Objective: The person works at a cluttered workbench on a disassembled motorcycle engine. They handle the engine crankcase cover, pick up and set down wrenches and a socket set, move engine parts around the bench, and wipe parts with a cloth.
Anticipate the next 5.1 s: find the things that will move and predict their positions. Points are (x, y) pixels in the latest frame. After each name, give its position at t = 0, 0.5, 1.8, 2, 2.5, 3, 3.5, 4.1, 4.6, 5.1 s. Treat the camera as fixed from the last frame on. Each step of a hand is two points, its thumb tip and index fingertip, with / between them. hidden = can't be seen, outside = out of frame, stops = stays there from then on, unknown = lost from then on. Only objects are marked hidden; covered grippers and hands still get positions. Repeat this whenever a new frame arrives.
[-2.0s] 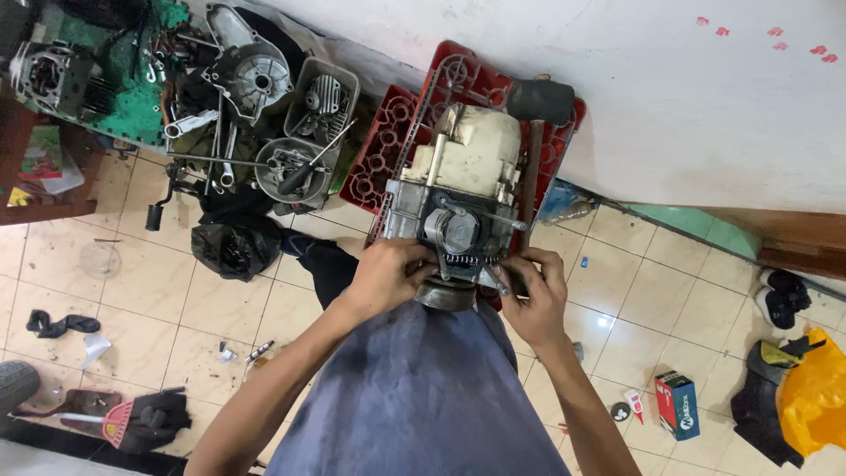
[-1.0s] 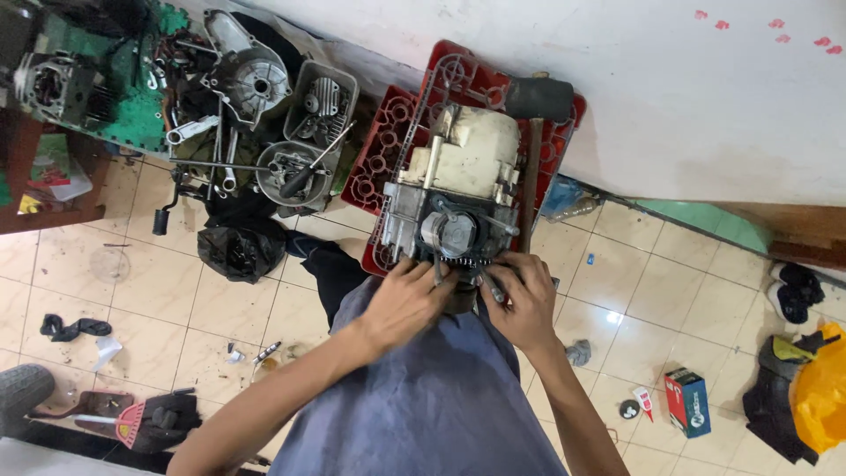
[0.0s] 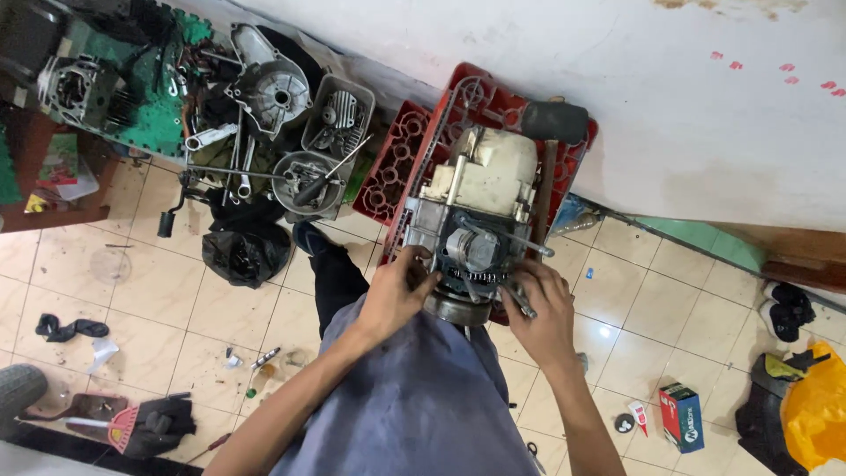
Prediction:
left hand: (437, 276)/(424, 258) (448, 307)/(451, 293) (429, 292)/(425, 270) (452, 315)/(463, 290) (449, 321)/(463, 292) (460, 304)/(465, 278) (475, 308)/(472, 289) (480, 308)/(470, 290) (459, 322)/(468, 298) (381, 319)/(381, 305)
right hand: (504, 290)/(514, 277) (493, 285)/(499, 269) (492, 297)/(495, 270) (492, 288)/(498, 269) (495, 292)/(495, 269) (504, 274)/(501, 263) (510, 257)/(501, 248) (500, 250)/(512, 243) (496, 264)/(493, 228) (506, 258)/(508, 220)

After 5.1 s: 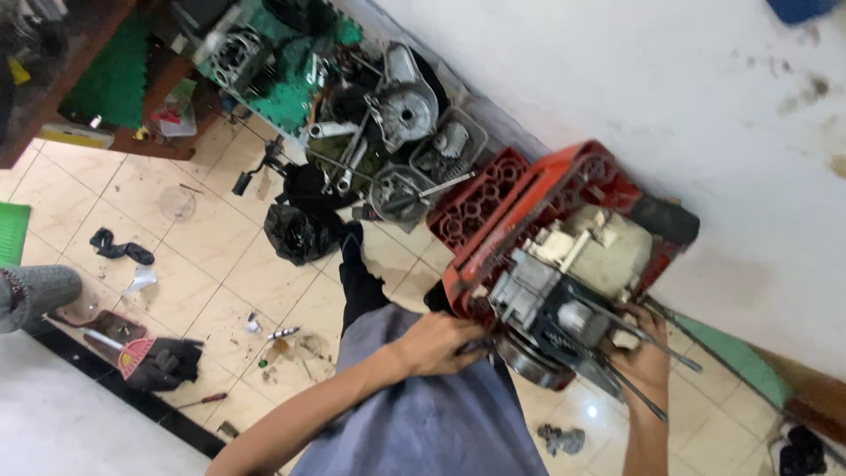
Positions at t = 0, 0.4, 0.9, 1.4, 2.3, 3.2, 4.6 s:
left hand: (479, 353)/(480, 339) (379, 301)/(382, 287) (270, 217)/(273, 207) (258, 197)/(259, 195) (229, 220)/(232, 212) (329, 187)/(330, 182) (315, 129)/(313, 107)
right hand: (603, 337)/(617, 303) (603, 353)/(625, 349) unknown

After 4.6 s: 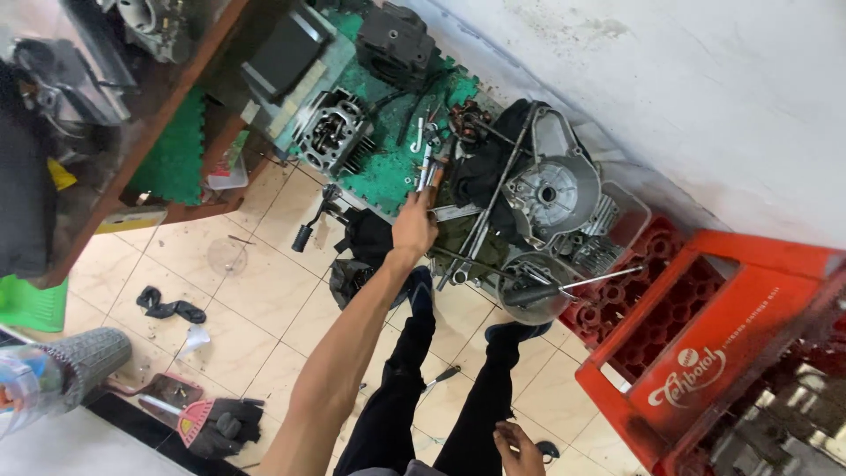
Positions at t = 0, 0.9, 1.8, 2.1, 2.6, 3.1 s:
left hand: (431, 216)/(428, 189) (439, 292)/(436, 287) (474, 296)/(473, 290) (425, 260)/(438, 265) (441, 260)/(440, 262) (458, 203)/(449, 194)

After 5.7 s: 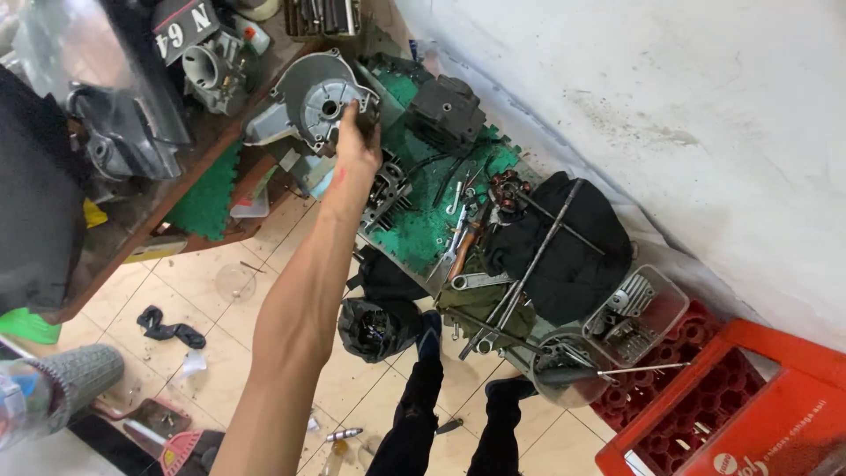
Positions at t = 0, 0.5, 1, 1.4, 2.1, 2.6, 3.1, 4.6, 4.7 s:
silver crankcase cover: (315, 103) (316, 106) (321, 133) stops
black cloth: (562, 247) (562, 247) (562, 247) (562, 247) (551, 252) (572, 263) (560, 257) stops
left hand: (353, 101)/(359, 101) (353, 104)/(359, 109) (417, 248)/(419, 243) (465, 329)/(452, 307) (468, 339)/(461, 319) (476, 327)/(468, 309) (469, 318)/(465, 309) (462, 267)/(444, 251) (466, 272)/(453, 255)

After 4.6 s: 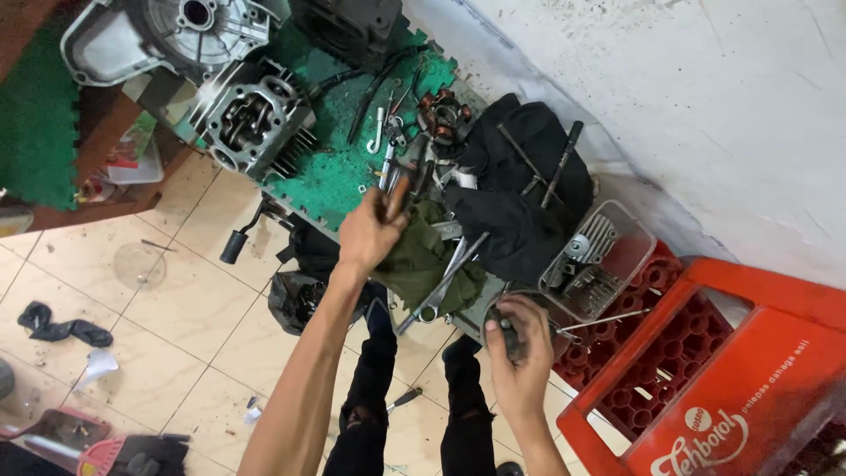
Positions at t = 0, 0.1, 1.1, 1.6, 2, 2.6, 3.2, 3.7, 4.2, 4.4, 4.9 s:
olive green rag: (420, 262) (420, 262) (420, 262) (414, 243) (415, 258) (408, 259) (426, 275) (425, 274) (418, 248) (439, 240) (439, 240)
large silver adjustable wrench: (446, 230) (446, 230) (446, 230) (446, 230) (446, 230) (417, 246) (450, 275) (451, 273) (431, 240) stops
orange-handled pliers: (400, 188) (410, 187) (370, 183) (365, 196) (357, 166) (350, 167) stops
green-handled pliers: hidden hidden hidden hidden hidden (402, 209) (402, 209) (369, 184) (406, 189) stops
left hand: (404, 216)/(381, 199) (409, 222)/(391, 202) (378, 211)/(363, 203) (364, 214)/(365, 196) (360, 209)/(349, 185) (366, 236)/(359, 216) (377, 236)/(373, 223) (338, 216)/(336, 196) (373, 238)/(365, 220) (378, 237)/(375, 225) (415, 252)/(413, 237)
right hand: (490, 320)/(500, 303) (492, 320)/(499, 305) (490, 325)/(496, 313) (399, 277)/(397, 231) (455, 285)/(450, 273) (413, 270)/(410, 232) (441, 310)/(433, 276) (437, 308)/(431, 272) (404, 266)/(406, 231) (446, 260)/(462, 229) (480, 264)/(484, 245)

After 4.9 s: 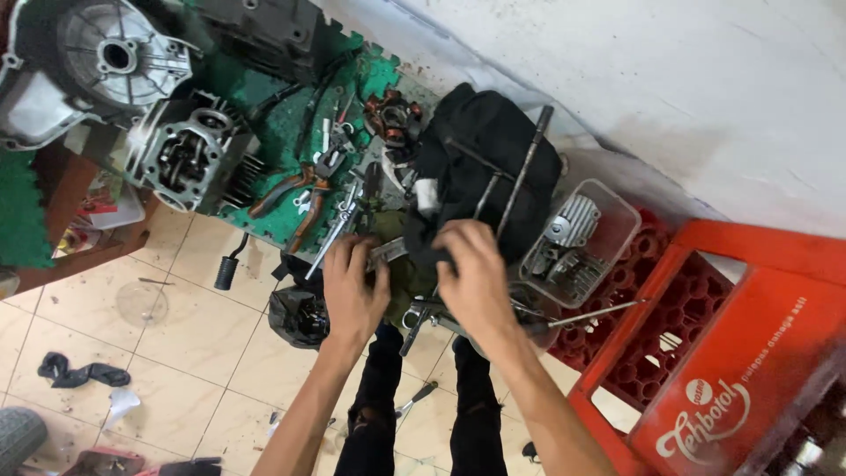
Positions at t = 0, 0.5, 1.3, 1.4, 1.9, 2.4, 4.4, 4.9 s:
black cloth: (482, 172) (476, 188) (478, 191) (480, 191) (483, 192) (468, 208) hidden hidden
T-handle socket wrenches: (500, 218) (500, 218) (507, 219) (508, 220) (497, 213) (543, 250) (517, 305) (490, 325)
left hand: (379, 258)/(374, 243) (496, 124)/(462, 49) (449, 234)/(443, 209) (446, 226)/(440, 205) (463, 222)/(465, 211) (417, 227)/(423, 223) unknown
right hand: (445, 261)/(444, 242) (470, 364)/(470, 348) (486, 238)/(504, 222) (489, 231)/(503, 223) (476, 229)/(492, 227) (531, 236)/(525, 222) (497, 361)/(493, 339) (469, 381)/(461, 378)

